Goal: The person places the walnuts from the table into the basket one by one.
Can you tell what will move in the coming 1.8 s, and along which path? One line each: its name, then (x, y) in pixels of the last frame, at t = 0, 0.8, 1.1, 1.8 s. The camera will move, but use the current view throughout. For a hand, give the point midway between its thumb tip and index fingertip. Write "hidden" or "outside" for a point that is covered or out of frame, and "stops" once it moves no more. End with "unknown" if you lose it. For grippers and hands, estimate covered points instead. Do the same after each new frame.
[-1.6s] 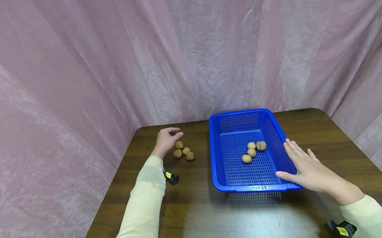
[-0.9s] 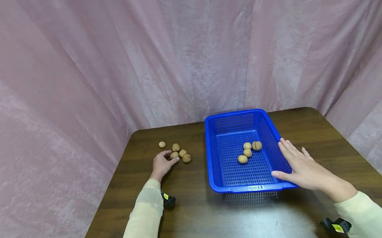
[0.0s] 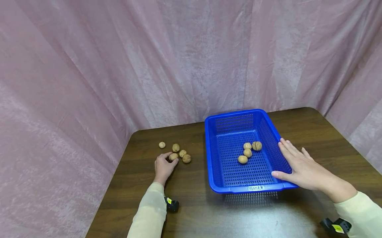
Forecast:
tan oval walnut: (173, 157) (191, 147) (208, 142) (239, 129)
left hand: (174, 155) (191, 146) (208, 140) (239, 129)

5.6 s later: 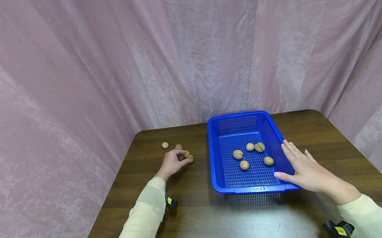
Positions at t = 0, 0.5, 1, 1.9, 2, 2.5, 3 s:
dark brown walnut: (190, 159) (190, 159) (190, 160) (192, 155) (193, 153) (206, 143) (234, 131)
left hand: (186, 156) (189, 158) (191, 158) (192, 154) (192, 151) (206, 142) (234, 131)

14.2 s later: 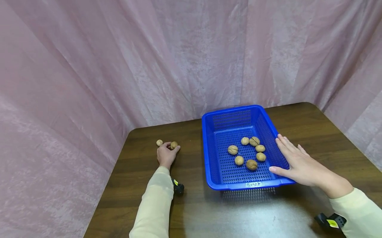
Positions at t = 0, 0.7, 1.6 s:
brown oblong walnut: (174, 145) (174, 146) (192, 137)
left hand: (174, 144) (175, 145) (191, 138)

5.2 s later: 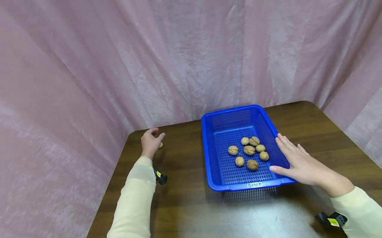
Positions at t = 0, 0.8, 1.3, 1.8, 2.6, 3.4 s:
small pale walnut: (161, 145) (161, 145) (161, 149) (168, 150) (178, 141) (214, 137)
left hand: (161, 131) (160, 143) (162, 147) (167, 149) (179, 141) (214, 137)

